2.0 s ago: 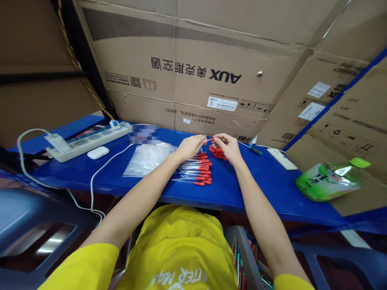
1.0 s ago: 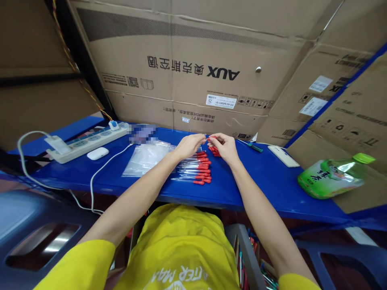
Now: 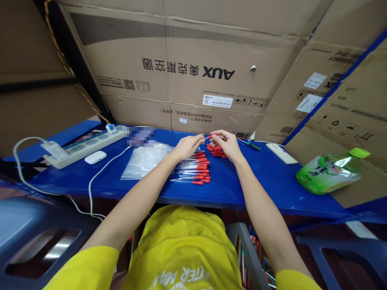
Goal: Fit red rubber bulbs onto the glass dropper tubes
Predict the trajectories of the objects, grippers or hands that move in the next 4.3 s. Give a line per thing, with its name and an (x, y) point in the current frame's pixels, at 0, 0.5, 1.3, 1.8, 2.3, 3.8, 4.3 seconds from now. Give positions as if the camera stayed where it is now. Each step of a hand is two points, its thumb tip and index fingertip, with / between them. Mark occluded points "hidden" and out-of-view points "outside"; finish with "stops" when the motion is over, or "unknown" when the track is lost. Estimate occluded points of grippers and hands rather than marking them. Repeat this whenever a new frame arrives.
left hand: (203, 141)/(204, 144) (204, 142)/(203, 144) (204, 142)/(203, 145) (206, 141)/(204, 142) (205, 141)/(205, 144) (206, 141)/(205, 146) (199, 131)/(200, 136)

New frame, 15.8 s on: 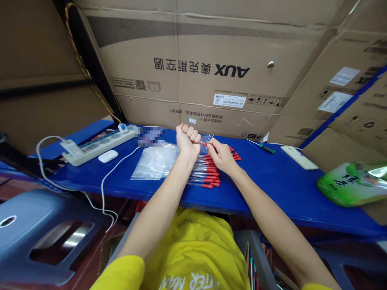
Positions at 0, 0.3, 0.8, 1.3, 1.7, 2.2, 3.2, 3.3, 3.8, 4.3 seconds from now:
clear glass dropper tube: (199, 142) (199, 142) (200, 142) (194, 119) hidden hidden hidden hidden hidden hidden
left hand: (184, 122)/(182, 135) (184, 124)/(182, 136) (185, 123)/(185, 136) (189, 106)/(189, 111) (204, 127)/(205, 129) (210, 132)/(209, 131) (220, 140)/(223, 134) (220, 140)/(223, 138) (218, 139)/(217, 143) (217, 137)/(216, 139)
right hand: (208, 146)/(209, 152) (207, 145)/(209, 152) (206, 145)/(205, 145) (207, 156)/(207, 156) (212, 147)/(209, 149) (214, 152)/(213, 152) (222, 139)/(220, 140) (222, 139)/(220, 140) (240, 146)/(234, 145) (233, 155)/(233, 155)

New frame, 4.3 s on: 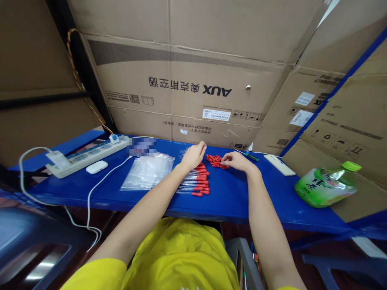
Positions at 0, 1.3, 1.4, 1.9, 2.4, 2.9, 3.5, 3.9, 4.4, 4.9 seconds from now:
red rubber bulb: (223, 162) (217, 145) (214, 144) (214, 144) (215, 146) (216, 149) stops
right hand: (222, 164)/(222, 164) (215, 143)/(216, 144) (212, 146)/(214, 146) (213, 145)/(214, 147) (214, 146)/(215, 147) (213, 150)/(214, 150) stops

